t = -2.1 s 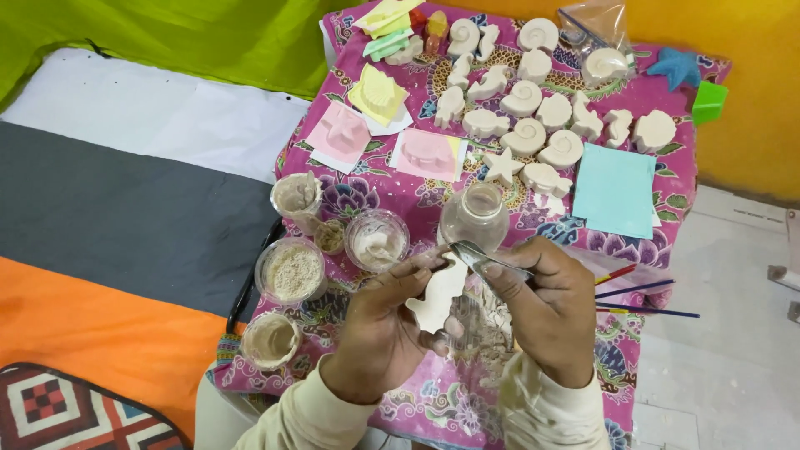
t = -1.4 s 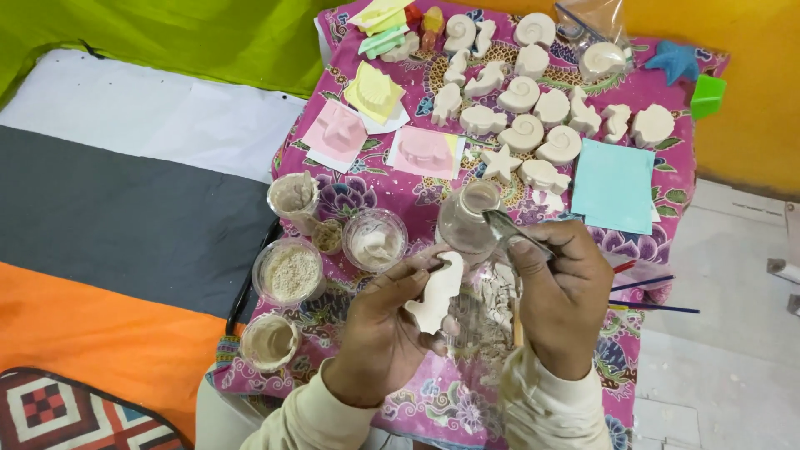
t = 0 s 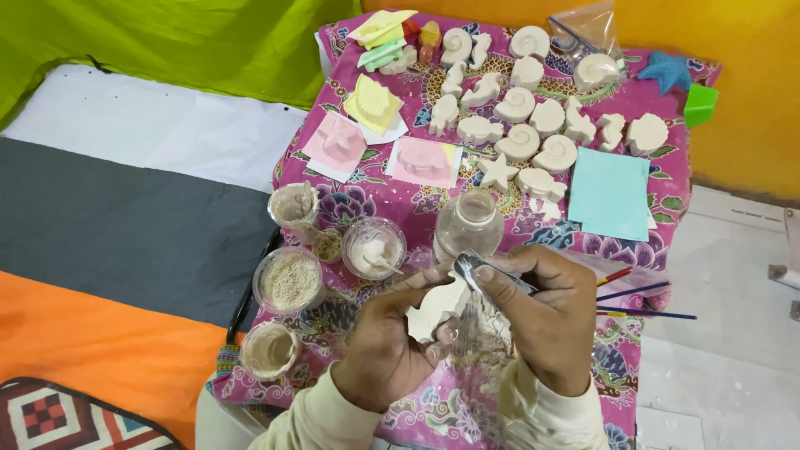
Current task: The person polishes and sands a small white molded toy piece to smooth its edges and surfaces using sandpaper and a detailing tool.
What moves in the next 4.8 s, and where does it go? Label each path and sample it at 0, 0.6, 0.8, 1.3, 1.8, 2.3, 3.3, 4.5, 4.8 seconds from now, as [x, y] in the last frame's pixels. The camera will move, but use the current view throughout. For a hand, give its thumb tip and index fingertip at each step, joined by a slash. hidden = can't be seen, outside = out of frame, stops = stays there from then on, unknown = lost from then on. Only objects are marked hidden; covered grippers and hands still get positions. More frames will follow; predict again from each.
white molded seahorse: [438, 307] [450, 292] [455, 294] [452, 295] [453, 294] [448, 287] [428, 287] [443, 285] [431, 289]
folded gray sandpaper: [485, 270] [502, 257] [493, 258] [490, 266] [494, 261] [516, 244] [520, 252] [489, 267] [480, 273]
left hand: [429, 294]/[455, 267] [436, 294]/[448, 252] [443, 300]/[454, 255] [442, 295]/[452, 254] [443, 294]/[450, 246] [425, 275]/[444, 230] [388, 253]/[451, 246] [425, 285]/[454, 243] [419, 276]/[443, 251]
right hand: [484, 277]/[490, 271] [509, 256]/[509, 245] [500, 256]/[501, 247] [493, 272]/[497, 261] [493, 271]/[499, 256] [516, 251]/[522, 236] [520, 263]/[531, 226] [480, 268]/[488, 266] [471, 275]/[481, 274]

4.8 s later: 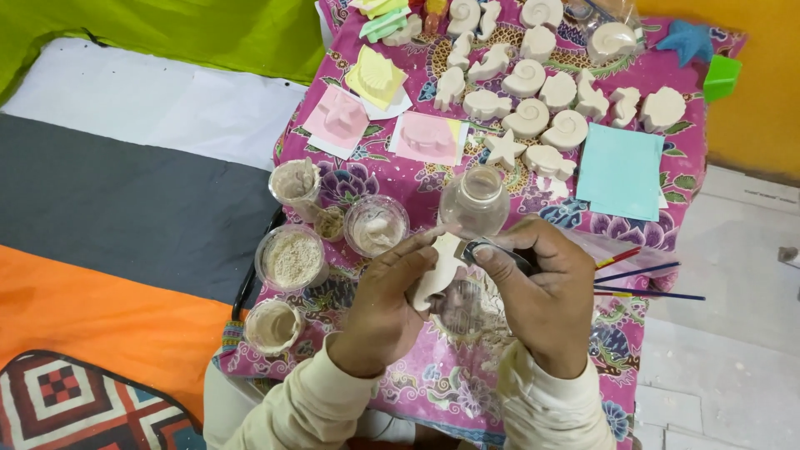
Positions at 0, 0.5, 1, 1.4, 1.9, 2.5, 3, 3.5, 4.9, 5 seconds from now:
white molded seahorse: [439, 269] [436, 269] [435, 272] [441, 273] [443, 271] [458, 258] [469, 260] [469, 255] [495, 234] [497, 235]
folded gray sandpaper: [490, 252] [489, 254] [485, 264] [490, 258] [485, 267] [498, 265] [518, 255] [513, 254] [519, 257] [517, 260]
left hand: [427, 254]/[452, 230] [417, 256]/[438, 252] [420, 250]/[451, 251] [424, 254]/[441, 259] [427, 252]/[449, 253] [441, 240]/[477, 234] [453, 241]/[480, 233] [457, 235]/[487, 238] [479, 250]/[489, 204] [486, 253]/[495, 207]
right hand: [481, 254]/[491, 253] [471, 251]/[489, 257] [458, 263]/[474, 270] [467, 256]/[480, 246] [465, 266]/[474, 264] [475, 260]/[485, 256] [498, 240]/[514, 237] [491, 248]/[502, 244] [527, 245]/[536, 229] [525, 247]/[542, 237]

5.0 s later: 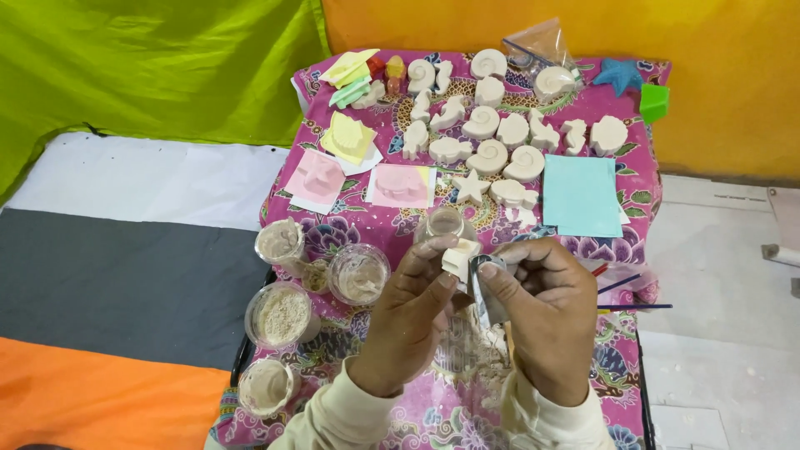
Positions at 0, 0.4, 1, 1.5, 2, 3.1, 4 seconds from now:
white molded seahorse: [460, 265] [466, 269] [464, 273] [466, 276] [466, 278] [466, 276] [453, 280]
folded gray sandpaper: [481, 285] [486, 288] [479, 296] [485, 290] [484, 293] [478, 296] [527, 316]
left hand: [453, 283]/[455, 240] [457, 287]/[456, 250] [457, 290]/[462, 255] [456, 292]/[459, 262] [460, 294]/[466, 260] [460, 289]/[470, 262] [427, 268]/[453, 242]
right hand: [486, 272]/[499, 261] [495, 272]/[509, 272] [484, 280]/[492, 276] [497, 275]/[507, 270] [488, 278]/[502, 275] [484, 279]/[495, 281] [554, 299]/[570, 283]

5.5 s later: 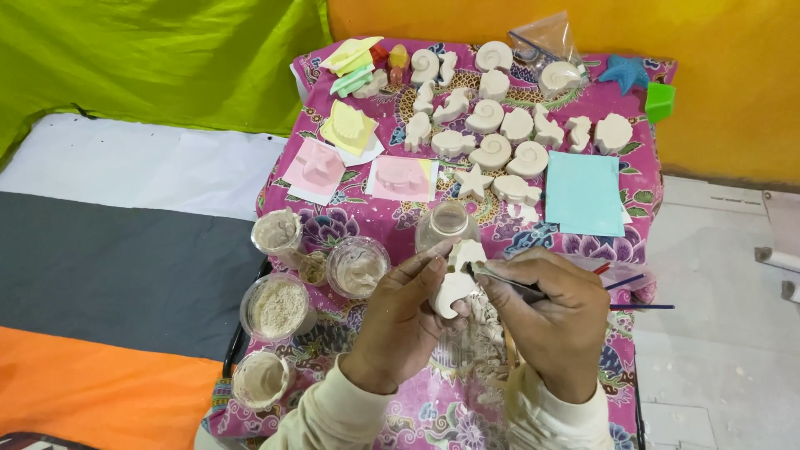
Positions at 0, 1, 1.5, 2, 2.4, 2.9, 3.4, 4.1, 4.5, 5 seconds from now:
white molded seahorse: [458, 280] [461, 278] [462, 281] [461, 277] [463, 279] [454, 272] [443, 270] [458, 281] [453, 285] [435, 267]
folded gray sandpaper: [502, 280] [503, 296] [504, 286] [500, 287] [537, 274] [565, 253] [534, 261] [525, 247] [517, 248] [517, 251]
left hand: [434, 264]/[459, 251] [439, 265]/[456, 257] [444, 264]/[461, 254] [443, 261]/[453, 246] [442, 268]/[445, 248] [436, 267]/[461, 245] [461, 286]/[452, 232] [437, 271]/[455, 233] [437, 273]/[448, 238] [432, 286]/[437, 238]
right hand: [479, 284]/[487, 267] [469, 302]/[476, 289] [474, 281]/[479, 267] [476, 284]/[473, 274] [509, 244]/[514, 240] [551, 261]/[568, 243] [520, 268]/[525, 244] [522, 271]/[519, 231] [513, 280]/[535, 212] [518, 266]/[524, 232]

